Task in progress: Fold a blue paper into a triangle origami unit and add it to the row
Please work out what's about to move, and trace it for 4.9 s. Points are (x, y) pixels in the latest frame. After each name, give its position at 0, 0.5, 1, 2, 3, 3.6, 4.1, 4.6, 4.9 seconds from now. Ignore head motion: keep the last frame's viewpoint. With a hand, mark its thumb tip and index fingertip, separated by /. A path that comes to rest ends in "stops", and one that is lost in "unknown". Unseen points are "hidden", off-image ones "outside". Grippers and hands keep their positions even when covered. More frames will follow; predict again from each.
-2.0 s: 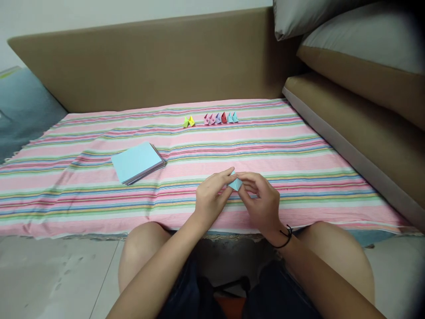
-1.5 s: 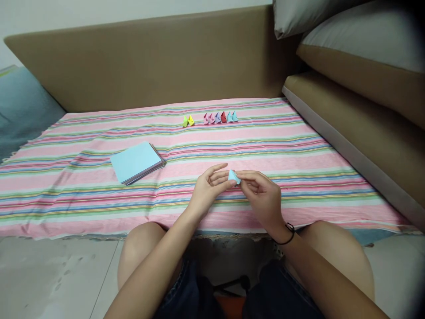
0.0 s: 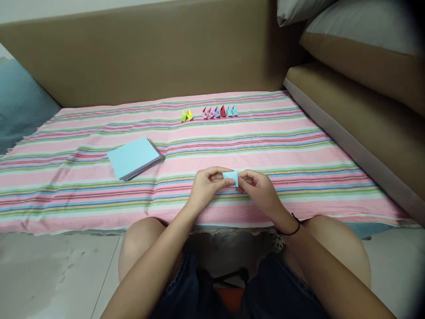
left hand: (238, 182)/(234, 172) (233, 177)/(229, 172) (235, 178)/(231, 175) (236, 182)/(226, 182) (232, 177)/(233, 177) (233, 180)/(236, 176) (232, 181)/(237, 178) (232, 179)/(235, 178) (230, 173)/(229, 171)
right hand: (235, 179)/(236, 184) (234, 177)/(233, 185) (230, 183)/(232, 184) (232, 181)/(236, 182) (237, 179)/(235, 176) (237, 179)/(236, 177) (236, 180)/(235, 179) (238, 178)/(236, 175) (242, 173)/(239, 172)

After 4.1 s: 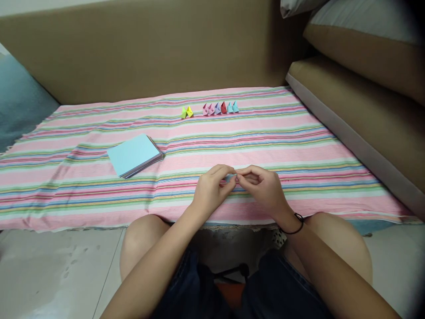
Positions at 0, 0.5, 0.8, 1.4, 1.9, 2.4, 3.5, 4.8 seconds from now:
folded light blue origami paper: (232, 176) (235, 177) (235, 176) (237, 172) (240, 177) (238, 186) (238, 181) (236, 177)
left hand: (233, 178)/(238, 175) (233, 177)/(236, 175) (231, 170)/(230, 168) (227, 168)/(230, 171) (236, 185)/(232, 182) (236, 192)/(231, 192) (240, 196)/(237, 181) (242, 189)/(247, 167)
right hand: (237, 178)/(236, 176) (239, 175)/(237, 172) (243, 170)/(240, 169) (248, 167)/(245, 166) (245, 183)/(247, 176) (244, 187)/(246, 190) (250, 184)/(245, 185) (244, 185)/(245, 181)

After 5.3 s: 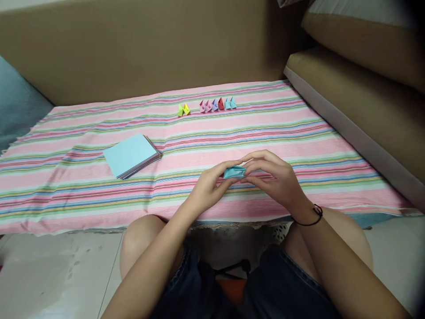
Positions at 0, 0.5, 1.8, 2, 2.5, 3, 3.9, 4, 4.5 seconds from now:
folded light blue origami paper: (234, 173) (237, 165) (228, 168) (229, 170) (232, 170) (233, 173) (240, 186) (243, 200) hidden
left hand: (238, 180)/(245, 162) (232, 173)/(233, 158) (235, 174)/(230, 162) (234, 173)/(230, 168) (238, 177)/(232, 168) (236, 180)/(232, 168) (238, 190)/(231, 186) (239, 205)/(231, 201) unknown
right hand: (245, 178)/(244, 177) (247, 166)/(244, 160) (236, 174)/(234, 170) (237, 172)/(237, 168) (236, 176)/(239, 171) (235, 177)/(239, 175) (239, 192)/(238, 188) (242, 207)/(238, 199) unknown

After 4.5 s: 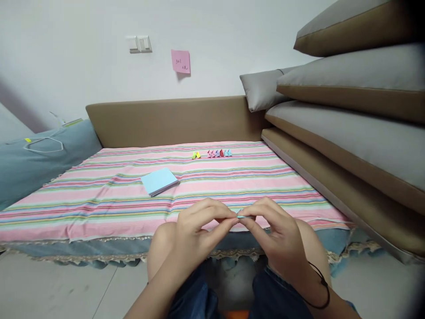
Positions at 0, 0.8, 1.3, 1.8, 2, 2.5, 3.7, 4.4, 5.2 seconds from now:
folded light blue origami paper: (240, 216) (248, 231) (239, 208) (234, 202) (236, 201) (238, 204) (241, 207) (241, 203) (245, 203)
left hand: (234, 221)/(237, 221) (238, 235)/(244, 228) (230, 207)/(235, 205) (226, 203)/(237, 202) (234, 208)/(235, 203) (235, 210)/(237, 207) (236, 213)/(238, 212) (237, 207)/(235, 197) (242, 203)/(238, 200)
right hand: (242, 217)/(240, 221) (253, 236)/(249, 234) (244, 209)/(243, 208) (238, 198)/(236, 201) (239, 199)/(237, 201) (243, 206)/(241, 203) (243, 206)/(241, 204) (243, 199)/(242, 199) (242, 204)/(239, 203)

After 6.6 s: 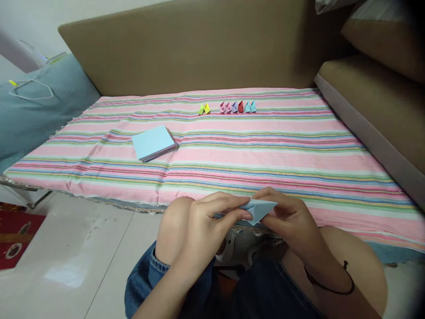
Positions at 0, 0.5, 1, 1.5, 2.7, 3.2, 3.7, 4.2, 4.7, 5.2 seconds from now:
folded light blue origami paper: (258, 210) (255, 208) (250, 203) (253, 187) (252, 188) (256, 185) (254, 186) (250, 189) (246, 193) (242, 188)
left hand: (249, 211)/(257, 204) (251, 213)/(251, 202) (251, 206)/(248, 199) (258, 187)/(254, 185) (256, 193)/(249, 187) (256, 193)/(251, 190) (253, 192)/(247, 192) (253, 190)/(250, 193) (251, 189)/(248, 194) (249, 190)/(249, 187)
right hand: (252, 213)/(249, 211) (249, 214)/(245, 210) (247, 207)/(244, 201) (251, 189)/(250, 183) (253, 181)/(253, 182) (252, 186)/(256, 175) (253, 184)/(255, 183) (251, 185)/(250, 183) (256, 181)/(249, 183) (252, 186)/(254, 185)

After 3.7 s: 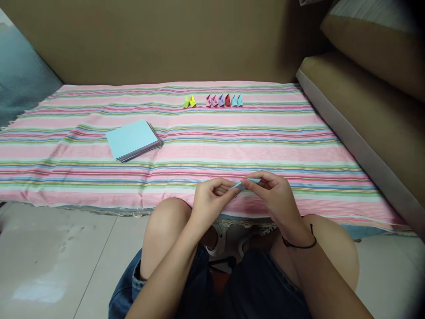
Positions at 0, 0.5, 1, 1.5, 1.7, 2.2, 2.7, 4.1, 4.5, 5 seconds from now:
folded light blue origami paper: (244, 183) (240, 186) (237, 190) (232, 186) (231, 187) (238, 188) (236, 180) (240, 183) (240, 182) (236, 186)
left hand: (245, 189)/(238, 190) (244, 188)/(241, 190) (242, 187)/(239, 192) (240, 187)/(239, 184) (239, 187)/(238, 186) (242, 187)/(238, 188) (234, 182)/(233, 179) (234, 180)/(240, 195) (234, 182)/(243, 187) (229, 194)/(240, 182)
right hand: (244, 181)/(245, 180) (242, 182)/(241, 181) (246, 178)/(239, 180) (243, 183)/(245, 182) (239, 184)/(240, 183) (241, 183)/(242, 181) (252, 171)/(248, 168) (243, 177)/(234, 171) (241, 183)/(235, 167) (237, 189)/(230, 170)

